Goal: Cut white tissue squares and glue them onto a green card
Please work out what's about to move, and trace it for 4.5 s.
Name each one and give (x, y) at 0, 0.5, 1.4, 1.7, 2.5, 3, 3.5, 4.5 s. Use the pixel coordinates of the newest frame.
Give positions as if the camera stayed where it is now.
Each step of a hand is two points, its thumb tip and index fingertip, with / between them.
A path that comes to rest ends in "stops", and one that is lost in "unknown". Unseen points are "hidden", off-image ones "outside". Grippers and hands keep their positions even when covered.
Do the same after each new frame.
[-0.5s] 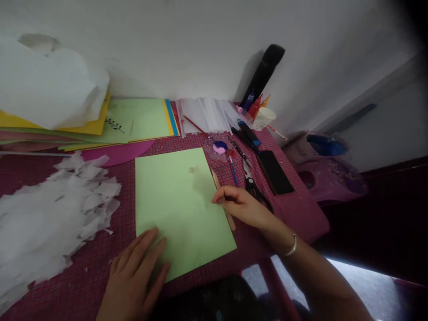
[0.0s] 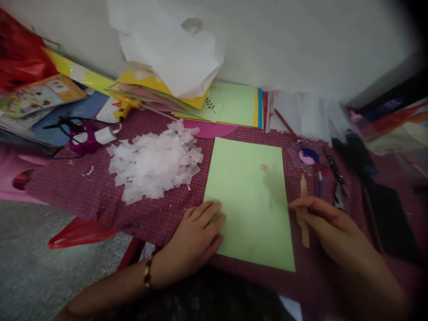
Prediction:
pointed wooden stick: hidden hidden (326, 206) (322, 199) (321, 198) (318, 199) (311, 199) (373, 178)
small white tissue square: hidden hidden hidden hidden (182, 156) (177, 153) (194, 156) (258, 156)
left hand: (219, 234)/(227, 220) (189, 172)/(189, 174) (197, 157)/(192, 161) (196, 154)/(189, 157) (184, 163)/(182, 153) (185, 151)/(180, 151) (201, 152)/(200, 153) (267, 158)/(258, 159)

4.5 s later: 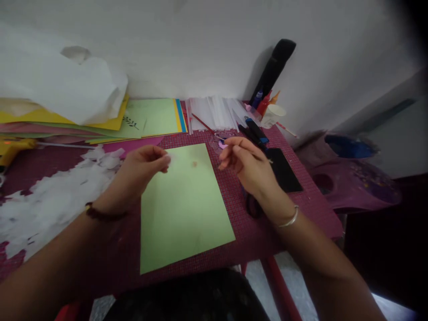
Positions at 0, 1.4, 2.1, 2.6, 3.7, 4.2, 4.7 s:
pointed wooden stick: (242, 149) (210, 136) (208, 141) (207, 142) (208, 142) (215, 135) (217, 135)
small white tissue square: (167, 160) (194, 159) stops
left hand: (175, 160)/(169, 163) (187, 161)/(189, 163) (190, 161)/(190, 162) (189, 160)/(191, 162) (185, 160)/(192, 160) (188, 158)/(192, 163) (105, 187)/(123, 177)
right hand: (230, 147)/(223, 148) (203, 139)/(201, 141) (200, 144)/(200, 147) (200, 145)/(200, 149) (201, 143)/(201, 146) (206, 138)/(206, 141) (207, 134)/(207, 139)

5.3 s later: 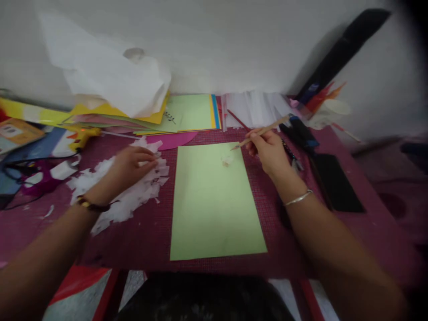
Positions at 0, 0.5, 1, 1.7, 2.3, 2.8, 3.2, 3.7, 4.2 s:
pointed wooden stick: (261, 132) (249, 139) (251, 140) (246, 140) (248, 138) (249, 138) (255, 134) (256, 134) (250, 137)
small white tissue square: (155, 163) (219, 138) (212, 145) (226, 152) (227, 155) (232, 154) (230, 155) (229, 159) (230, 160)
left hand: (158, 161)/(156, 165) (219, 136)/(214, 143) (216, 147)/(211, 148) (226, 156)/(223, 156) (225, 154)/(222, 156) (233, 156)/(227, 155) (232, 153)/(226, 154) (229, 156)/(224, 158) (230, 156)/(224, 158)
right hand: (249, 133)/(249, 137) (242, 140)/(242, 144) (242, 140)/(242, 144) (237, 141)/(237, 144) (239, 140)/(238, 143) (239, 140)/(238, 143) (247, 134)/(245, 138) (247, 134)/(246, 139) (243, 139)/(241, 143)

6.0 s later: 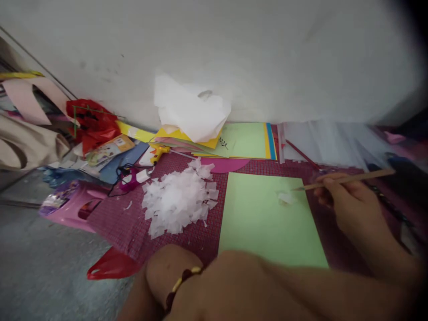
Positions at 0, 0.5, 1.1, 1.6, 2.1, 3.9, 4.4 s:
pointed wooden stick: (344, 180) (344, 178) (367, 180) (357, 196) (342, 196) (345, 198) (352, 200)
right hand: (321, 174)/(319, 179) (322, 177)/(320, 179) (339, 177)/(336, 179) (346, 191)/(339, 192) (331, 192)/(321, 193) (328, 195)/(321, 197) (337, 196)/(329, 197)

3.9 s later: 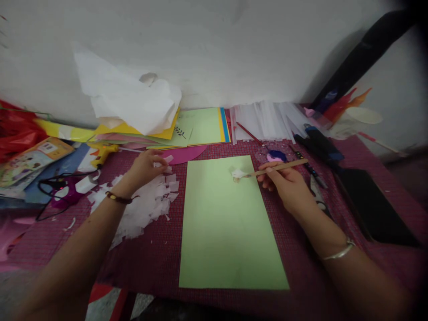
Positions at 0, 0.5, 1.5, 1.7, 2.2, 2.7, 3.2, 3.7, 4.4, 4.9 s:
pointed wooden stick: (276, 168) (279, 168) (272, 168) (272, 168) (272, 169) (271, 168) (268, 168) (270, 168) (265, 168) (269, 169)
small white tissue square: hidden (192, 168) (229, 165) (238, 172) (215, 172) (222, 169) (226, 169) stops
right hand: (264, 168)/(261, 170) (269, 167)/(265, 169) (264, 167)/(259, 168) (264, 168)/(260, 169) (265, 168)/(260, 170) (264, 169)/(260, 170) (260, 169)/(255, 169) (263, 169)/(258, 170) (255, 170)/(252, 170) (261, 170)/(257, 170)

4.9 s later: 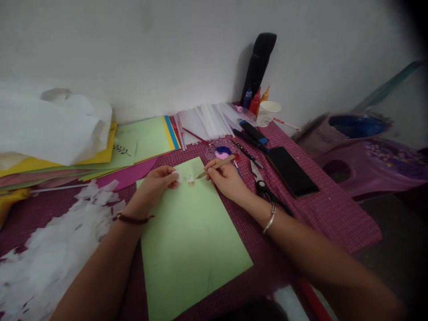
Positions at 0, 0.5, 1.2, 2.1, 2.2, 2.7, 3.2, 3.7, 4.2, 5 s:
pointed wooden stick: (215, 167) (211, 169) (222, 163) (216, 167) (215, 167) (212, 169) (219, 164) (220, 164) (210, 160) (185, 156)
small white tissue square: (178, 177) (178, 176) (192, 180) (193, 179) (193, 179) (175, 172) (171, 181) (173, 179) (180, 182) (188, 182)
left hand: (182, 175)/(177, 176) (181, 176)/(178, 177) (189, 178)/(189, 182) (191, 180)/(192, 183) (191, 180)/(192, 183) (175, 171)/(180, 163) (180, 186)/(173, 185) (171, 181)/(171, 186) (177, 184)/(177, 189) (186, 185)/(189, 188)
right hand: (209, 169)/(206, 170) (205, 171)/(201, 174) (214, 166)/(210, 166) (209, 170)/(206, 172) (209, 171)/(205, 172) (207, 173)/(202, 174) (212, 166)/(209, 168) (212, 165)/(209, 167) (201, 164)/(199, 166) (179, 161)/(179, 164)

